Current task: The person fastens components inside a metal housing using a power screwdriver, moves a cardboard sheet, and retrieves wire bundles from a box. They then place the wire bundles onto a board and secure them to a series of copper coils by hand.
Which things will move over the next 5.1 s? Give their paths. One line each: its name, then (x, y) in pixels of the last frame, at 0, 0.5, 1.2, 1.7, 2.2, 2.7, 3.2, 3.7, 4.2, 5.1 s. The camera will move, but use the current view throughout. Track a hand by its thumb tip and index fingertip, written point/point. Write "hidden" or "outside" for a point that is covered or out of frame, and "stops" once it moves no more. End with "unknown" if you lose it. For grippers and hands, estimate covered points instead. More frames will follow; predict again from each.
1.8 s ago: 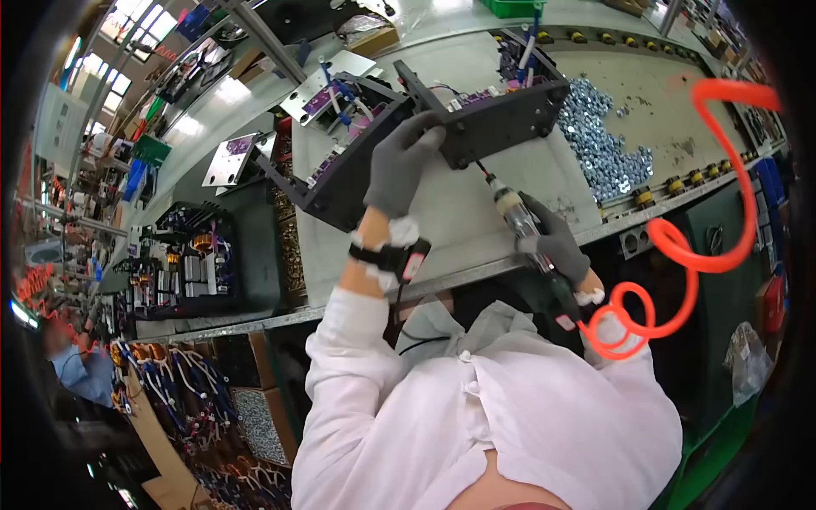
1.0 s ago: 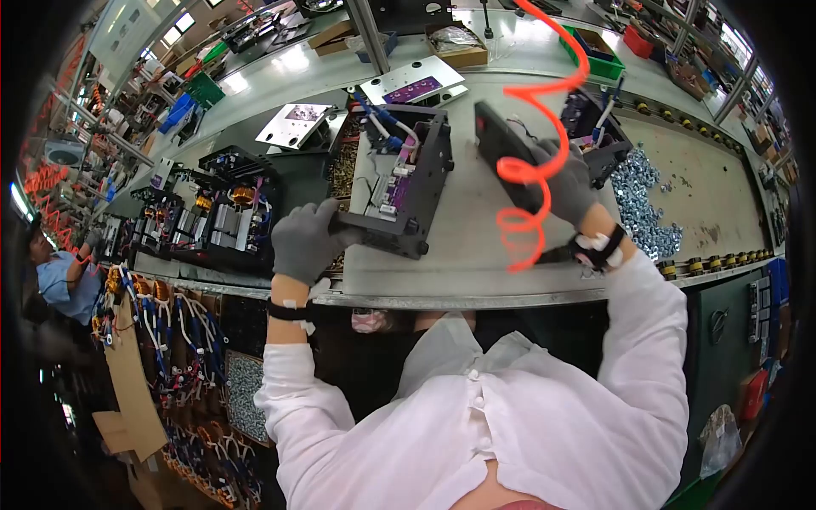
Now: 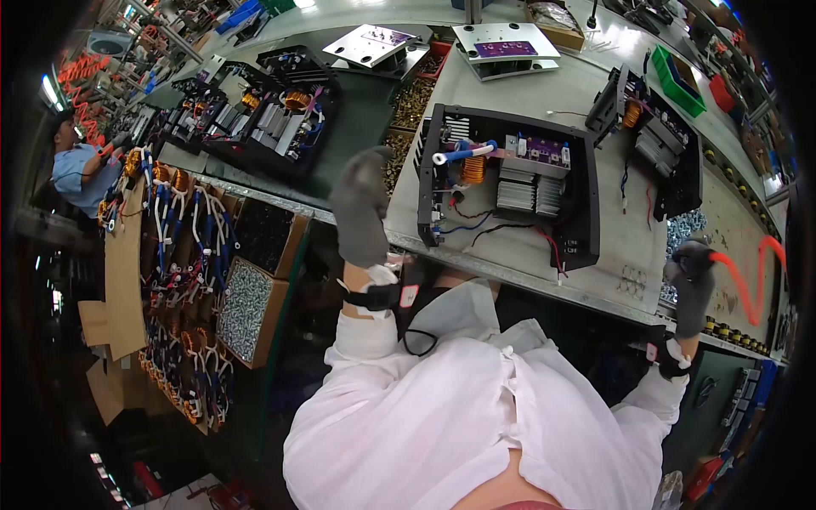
power screwdriver with orange hose: (689, 260) (671, 239) (670, 240) (660, 236) (661, 236) (662, 237) (666, 236) (674, 244) (676, 243) (682, 250)
left hand: (376, 162)/(382, 153) (397, 174)/(420, 161) (224, 242)/(218, 230) (241, 208)/(246, 190) (258, 192)/(266, 174) (262, 192)/(270, 174) (312, 165)/(328, 154) (390, 172)/(399, 157) (391, 167)/(395, 156) (342, 156)/(353, 145)
right hand: (672, 271)/(680, 254) (687, 212)/(687, 205) (690, 219)/(686, 212) (679, 212)/(680, 205) (680, 212)/(683, 204) (680, 213)/(684, 203) (677, 218)/(685, 206) (682, 227)/(689, 218) (674, 228)/(686, 220) (667, 242)/(683, 234)

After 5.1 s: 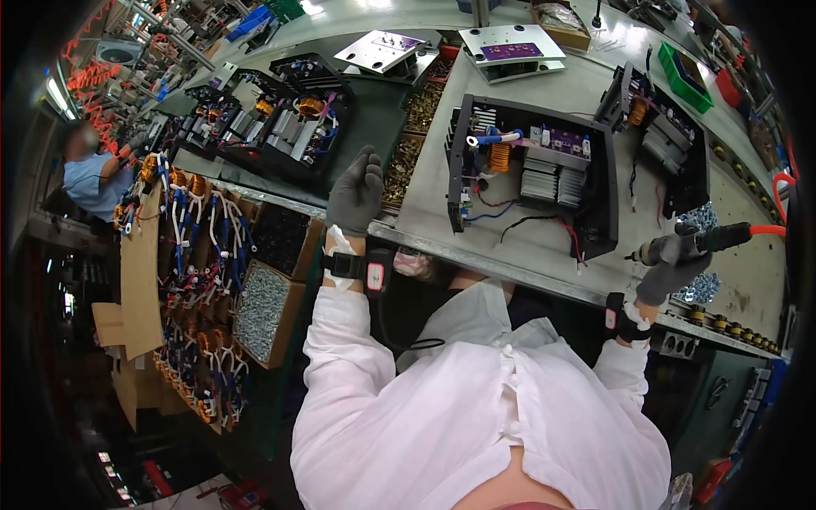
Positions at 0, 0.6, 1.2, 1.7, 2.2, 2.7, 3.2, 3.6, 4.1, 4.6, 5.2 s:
power screwdriver with orange hose: (689, 245) (688, 258) (682, 252) (673, 254) (720, 281) (702, 261) (655, 79) (601, 48) (557, 37) (669, 71) (765, 228)
black metal housing with electronics: (535, 170) (535, 170) (535, 170) (535, 170) (535, 170) (535, 170) (543, 162) (530, 154) (526, 153) (530, 132) (530, 132)
small brass screw: hidden hidden hidden hidden (554, 207) (583, 192) hidden hidden hidden hidden hidden
left hand: (355, 161)/(366, 149) (404, 184)/(398, 175) (403, 180)/(403, 173) (355, 157)/(366, 158) (538, 200)/(562, 209) (557, 185)/(575, 192) (531, 154)/(529, 114) (509, 117)/(521, 88) (514, 123)/(521, 94) (495, 145)/(515, 141) (675, 148)/(685, 171)
right hand: (675, 239)/(691, 230) (662, 244)/(673, 236) (654, 240)/(666, 233) (642, 241)/(660, 230) (733, 296)/(762, 236) (694, 266)/(734, 211) (625, 71)/(623, 59) (570, 49)/(570, 41) (529, 51)/(534, 42) (645, 58)/(634, 37) (773, 232)/(783, 198)

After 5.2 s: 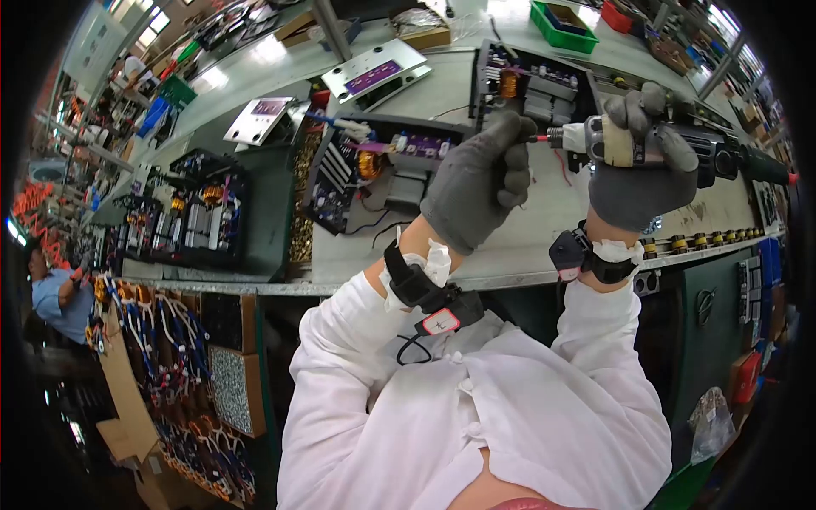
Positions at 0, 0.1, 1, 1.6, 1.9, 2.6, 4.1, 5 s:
power screwdriver with orange hose: (657, 147) (681, 150) (681, 104) (593, 99) (589, 121) (603, 10) (548, 90) (662, 188)
small brass screw: (530, 138) (556, 134) (556, 184) (553, 219) (557, 231) hidden hidden hidden
left hand: (507, 117)/(531, 134) (534, 113)/(555, 130) outside (540, 12)/(530, 13) (544, 29)/(536, 29) (523, 73)/(520, 44) (497, 24)/(492, 31) (452, 65)/(446, 70)
right hand: (670, 146)/(673, 99) (687, 148)/(688, 110) (685, 98)/(670, 79) (585, 130)/(562, 124) (585, 156)/(549, 107) (585, 5)/(578, 1) (510, 108)/(514, 95) (627, 187)/(631, 170)

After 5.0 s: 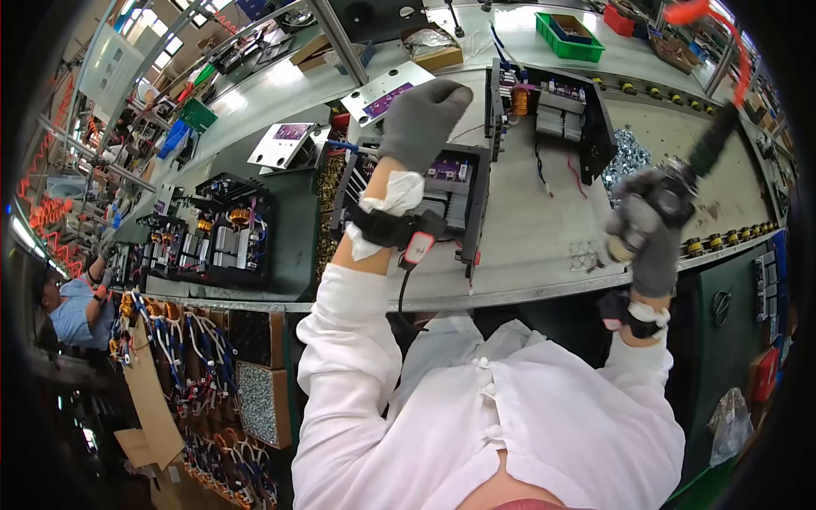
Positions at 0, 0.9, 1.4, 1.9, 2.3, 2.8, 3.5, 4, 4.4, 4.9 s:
black metal housing with electronics: (551, 112) (551, 112) (551, 112) (529, 129) (497, 138) (521, 155) (437, 178) (409, 183) (353, 186) (353, 186)
black metal housing with electronics: (427, 198) (421, 199) (428, 197) (397, 197) (377, 192) (370, 177) (334, 171) (298, 196) stops
copper coils with wire leads: hidden hidden hidden (126, 325) (126, 325) (126, 325) (126, 325) (126, 325) (126, 325) (122, 344)
left hand: (464, 92)/(460, 96) (344, 224)/(342, 203) (357, 233)/(347, 229) (319, 217)/(297, 210) (402, 275)/(386, 245) (425, 198)/(402, 204) (327, 224)/(318, 216) (379, 443)/(375, 439) outside (173, 492)/(177, 477)
right hand: (633, 200)/(636, 182) (634, 316)/(644, 306) (633, 193)/(637, 174) (566, 184)/(565, 162) (529, 201)/(534, 173) (571, 190)/(571, 179) (476, 216)/(478, 201) (457, 142)/(440, 146) (203, 409)/(190, 389) (129, 348)/(122, 345)

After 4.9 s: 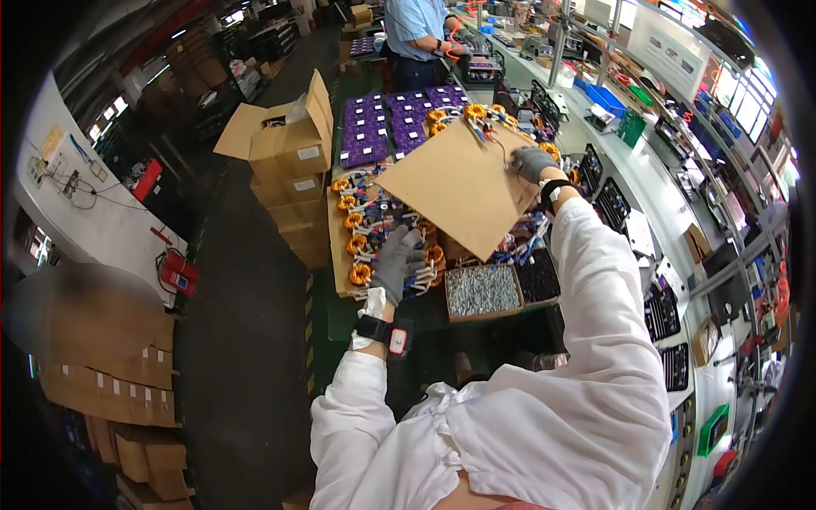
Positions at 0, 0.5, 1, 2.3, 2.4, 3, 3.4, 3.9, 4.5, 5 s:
flat cardboard sheet: (459, 185) (452, 187) (460, 165) (247, 440) (238, 444) (121, 348) (62, 289) (53, 291) (62, 299) (53, 285)
copper coils with wire leads: (497, 134) (508, 146) (696, 276) hidden hidden hidden hidden hidden hidden hidden
left hand: (408, 234)/(411, 228) (427, 203)/(432, 199) (384, 198)/(401, 194) (267, 461)/(263, 461) (263, 462)/(259, 461) (139, 365)/(144, 361) (110, 351)/(106, 353) (56, 334)/(50, 336) (60, 316)/(60, 316) (66, 294)/(63, 295)
right hand: (520, 164)/(513, 148) (478, 133)/(486, 130) (693, 324)/(689, 318) (350, 371)/(342, 363) (330, 370)/(322, 363) (144, 329)/(146, 329) (74, 268)/(74, 267) (54, 265)/(55, 263) (59, 252)/(59, 250) (66, 258)/(65, 257)

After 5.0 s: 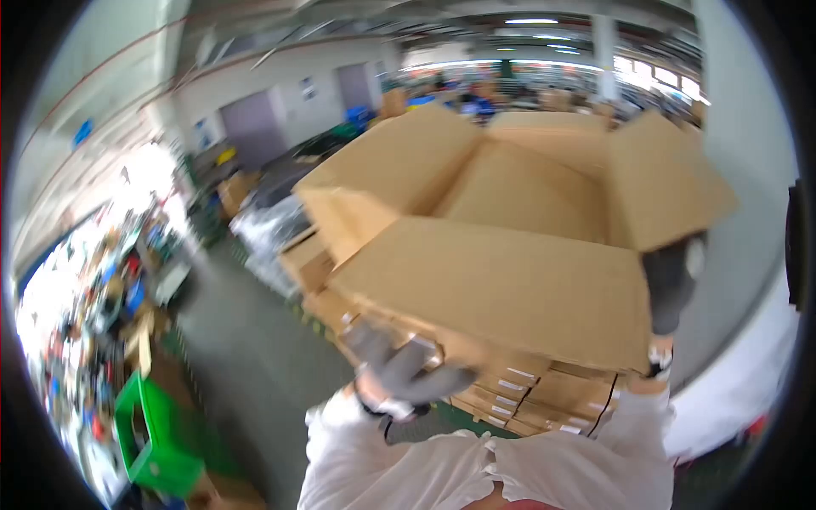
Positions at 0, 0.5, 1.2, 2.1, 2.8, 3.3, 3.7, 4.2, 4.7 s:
left hand: (464, 357)/(454, 339) (360, 378)/(346, 361) unknown
right hand: (676, 237)/(674, 214) (530, 371)/(542, 343) outside unknown

